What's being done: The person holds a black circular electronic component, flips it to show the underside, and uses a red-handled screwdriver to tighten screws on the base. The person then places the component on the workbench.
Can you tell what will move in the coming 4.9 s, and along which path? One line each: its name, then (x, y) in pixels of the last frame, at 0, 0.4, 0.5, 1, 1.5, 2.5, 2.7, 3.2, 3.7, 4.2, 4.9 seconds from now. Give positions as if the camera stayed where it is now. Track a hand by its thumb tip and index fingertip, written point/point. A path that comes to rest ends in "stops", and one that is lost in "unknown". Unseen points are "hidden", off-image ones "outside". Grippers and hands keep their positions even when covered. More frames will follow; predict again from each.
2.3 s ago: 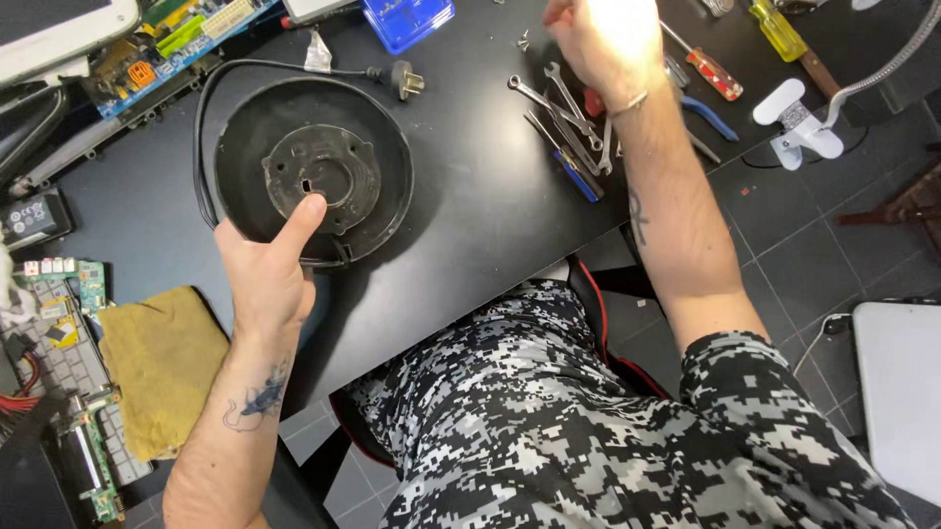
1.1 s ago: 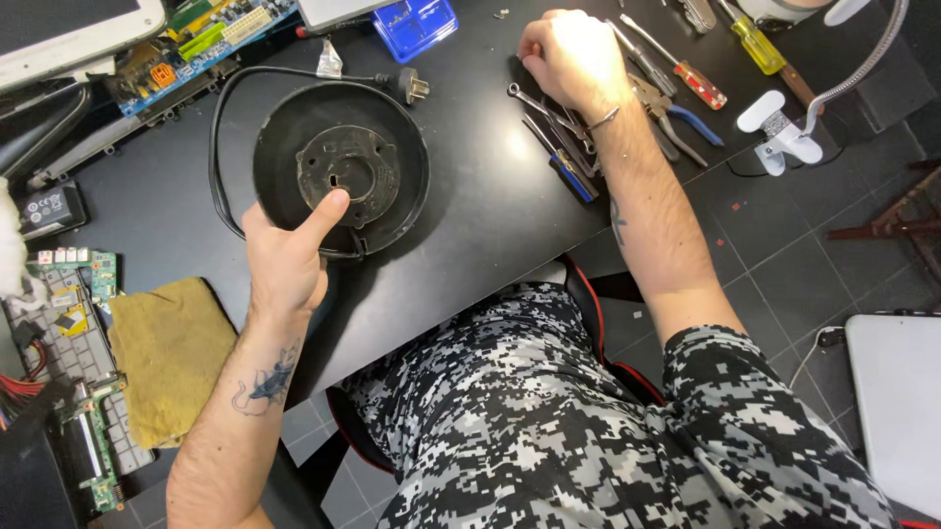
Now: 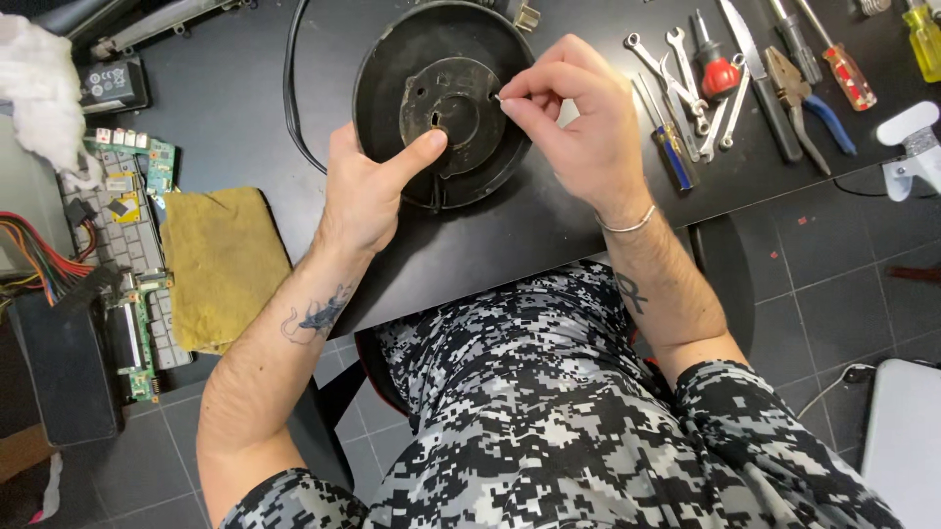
black round kettle base with power cord: (445, 106) (453, 111) (452, 110) (454, 108) (461, 109) (436, 98) (441, 98) (449, 102) (459, 117) stops
stubby red and black screwdriver: (713, 65) (713, 65) (713, 65) (713, 65) (713, 65) (719, 60) (713, 56) (649, 142) (565, 141) stops
small silver screw: (500, 97) (498, 103) (500, 101) (510, 103) (501, 96) (485, 84) (491, 88) (497, 91) (507, 111) stops
left hand: (442, 135)/(435, 104) (452, 141)/(443, 120) (451, 142)/(440, 122) (455, 148)/(445, 134) (458, 153)/(449, 144) (429, 129)/(409, 84) (437, 132)/(417, 88) (448, 133)/(437, 119) (456, 149)/(442, 138) (457, 149)/(442, 137) (463, 146)/(444, 142)
right hand: (510, 96)/(503, 101) (503, 104)/(508, 106) (508, 100)/(509, 105) (519, 96)/(523, 111) (516, 98)/(525, 117) (701, 63)/(732, 57) (706, 66)/(727, 55) (634, 145)/(646, 117) (569, 146)/(567, 141) (566, 148)/(561, 144) (569, 148)/(559, 149)

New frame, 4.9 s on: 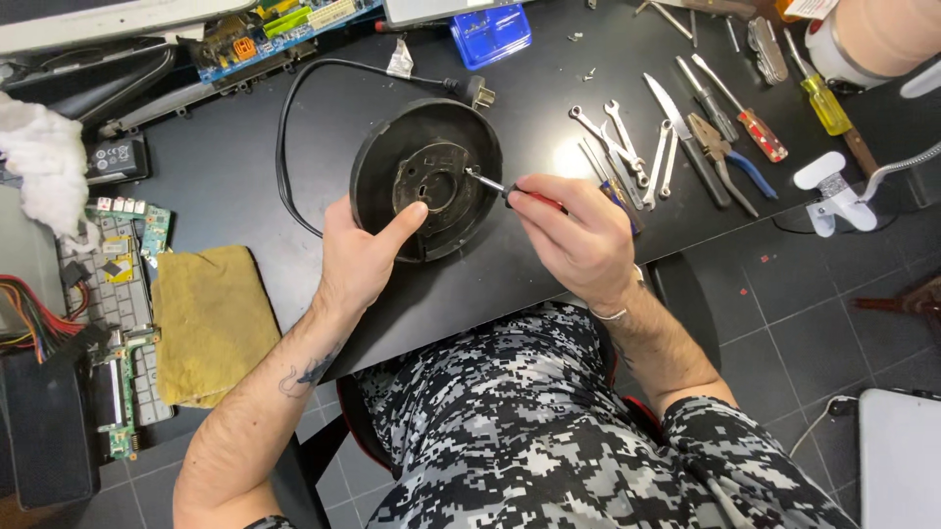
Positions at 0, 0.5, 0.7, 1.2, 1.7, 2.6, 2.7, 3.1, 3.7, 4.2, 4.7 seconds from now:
black round kettle base with power cord: (426, 179) (428, 180) (428, 178) (437, 181) (444, 187) stops
stubby red and black screwdriver: (515, 194) (515, 193) (513, 193) (523, 206) (530, 205) (528, 207) (529, 204) (529, 204) (524, 207) stops
left hand: (431, 201)/(415, 198) (432, 201)/(415, 197) (433, 201)/(418, 198) (431, 220)/(415, 237) (434, 225)/(425, 189) stops
right hand: (520, 199)/(511, 200) (519, 198)/(510, 199) (517, 197)/(510, 196) (511, 210)/(524, 187) (507, 209)/(535, 191) (507, 210)/(534, 195) (508, 206)/(530, 199) (508, 206)/(531, 201) (502, 214)/(528, 195) stops

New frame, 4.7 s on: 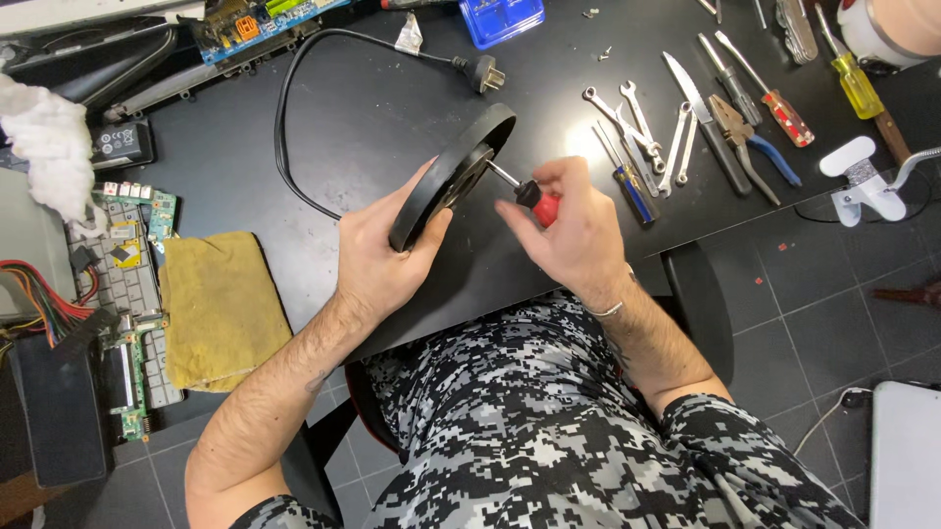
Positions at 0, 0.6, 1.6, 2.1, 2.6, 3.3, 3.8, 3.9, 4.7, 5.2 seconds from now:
black round kettle base with power cord: (453, 176) (453, 177) (449, 171) (452, 172) (455, 175) (455, 174) (452, 171) (452, 173) (459, 185) (479, 191)
left hand: (443, 212)/(435, 171) (442, 212)/(437, 171) (438, 208)/(431, 166) (442, 207)/(437, 162) (441, 211)/(439, 166) (443, 205)/(443, 158) (446, 206)/(439, 156) (443, 205)/(441, 156) (449, 214)/(460, 163) (455, 227)/(477, 177)
right hand: (509, 200)/(538, 183) (508, 205)/(539, 183) (507, 190)/(534, 170) (501, 197)/(526, 179) (506, 195)/(537, 177) (507, 187)/(524, 175) (513, 188)/(532, 167) (511, 187)/(527, 162) (526, 190)/(513, 180) (536, 193)/(539, 179)

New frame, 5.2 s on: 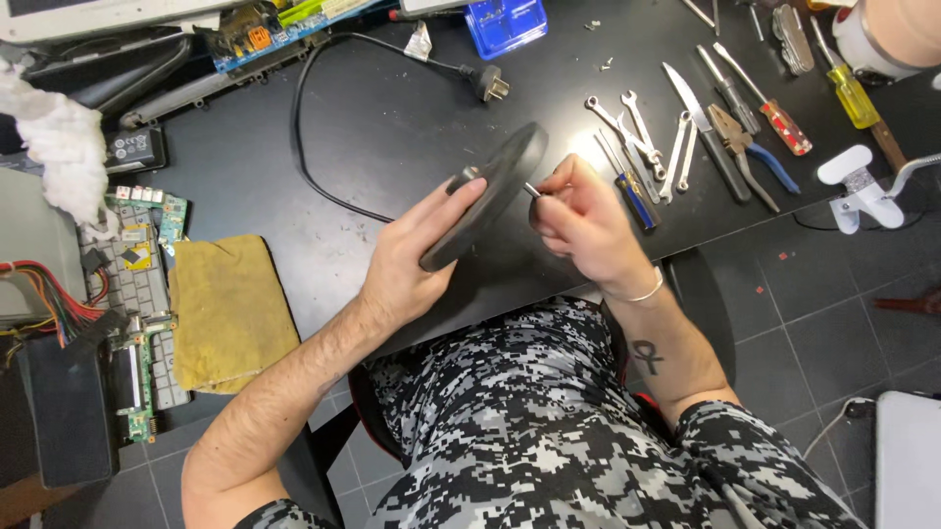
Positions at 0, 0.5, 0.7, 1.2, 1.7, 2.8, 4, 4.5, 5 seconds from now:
black round kettle base with power cord: (487, 195) (470, 193) (479, 195) (465, 191) (462, 187) (468, 188) (471, 186) (468, 181) (404, 138)
stubby red and black screwdriver: (537, 198) (537, 202) (542, 205) (539, 200) (534, 198) (536, 196) (538, 196) (522, 185) (591, 332)
left hand: (462, 230)/(485, 181) (460, 222)/(472, 170) (457, 229)/(479, 179) (449, 223)/(463, 171) (446, 222)/(456, 172) (446, 222)/(468, 170) (443, 224)/(466, 173) (440, 222)/(462, 165) (407, 177)/(387, 141)
right hand: (542, 198)/(545, 184) (520, 202)/(534, 185) (520, 210)/(536, 189) (520, 201)/(532, 183) (530, 183)/(514, 165) (509, 198)/(523, 180) (508, 198)/(539, 170) (513, 185)/(514, 171) (666, 424)/(569, 372)

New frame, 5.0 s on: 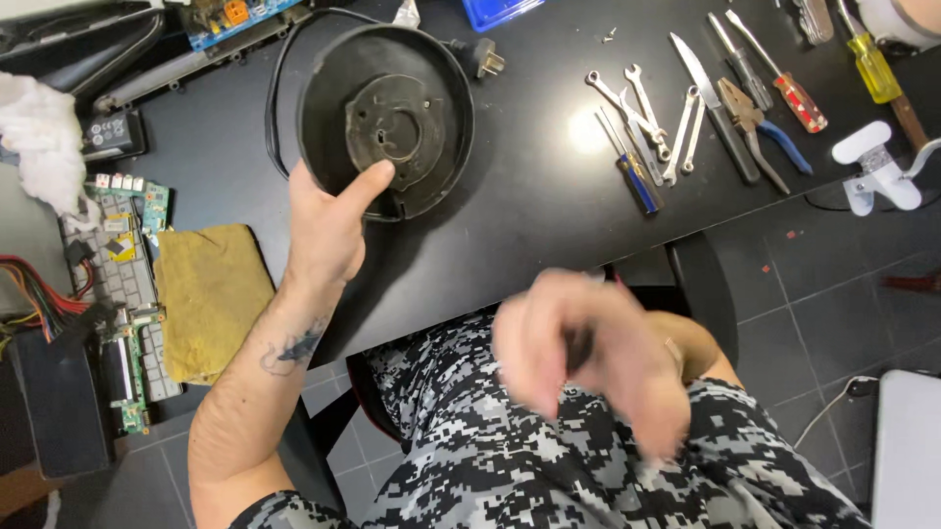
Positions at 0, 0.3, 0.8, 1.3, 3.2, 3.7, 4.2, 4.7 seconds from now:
black round kettle base with power cord: (387, 122) (421, 159) (437, 172) (435, 170) (439, 171) (445, 178) stops
stubby red and black screwdriver: (576, 345) (577, 377) (578, 427) (579, 479) hidden hidden hidden (527, 209)
small silver screw: (428, 103) (462, 148) (475, 167) (474, 164) (477, 165) (483, 174) (485, 173) hidden
small silver screw: (613, 31) hidden hidden hidden hidden hidden hidden (472, 210)
left hand: (391, 164)/(369, 125) (419, 187)/(398, 153) (434, 199)/(424, 170) (429, 200)/(423, 166) (435, 200)/(430, 168) (437, 205)/(438, 173) (435, 203)/(440, 175) (452, 221)/(439, 186)
right hand: (654, 456)/(553, 386) outside/(556, 484) outside/(513, 502) outside/(542, 508) unknown

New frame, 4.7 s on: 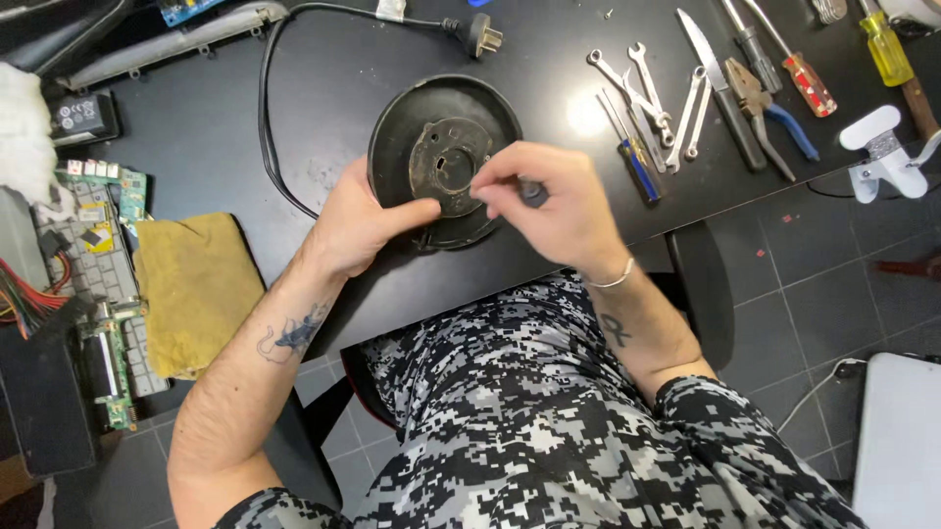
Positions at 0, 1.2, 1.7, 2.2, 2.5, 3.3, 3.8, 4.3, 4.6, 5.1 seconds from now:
black round kettle base with power cord: (445, 160) (465, 164) (462, 157) (459, 155) (460, 157) (441, 155) stops
stubby red and black screwdriver: (531, 191) (507, 208) (486, 223) (489, 225) (497, 222) (515, 203) (497, 209) (498, 212) (491, 215) (489, 217)
small silver screw: (473, 193) (458, 213) (458, 210) (457, 201) (456, 203) (443, 200) stops
left hand: (450, 204)/(436, 166) (455, 220)/(446, 167) (447, 207)/(445, 161) (438, 186)/(437, 157) (442, 189)/(439, 157) (426, 185)/(425, 161) (423, 186)/(424, 166) stops
right hand: (479, 191)/(477, 193) (461, 207)/(463, 204) (466, 202)/(469, 206) (467, 199)/(463, 202) (463, 199)/(460, 200) (498, 212)/(493, 184) (494, 211)/(482, 197) (485, 221)/(485, 185) stops

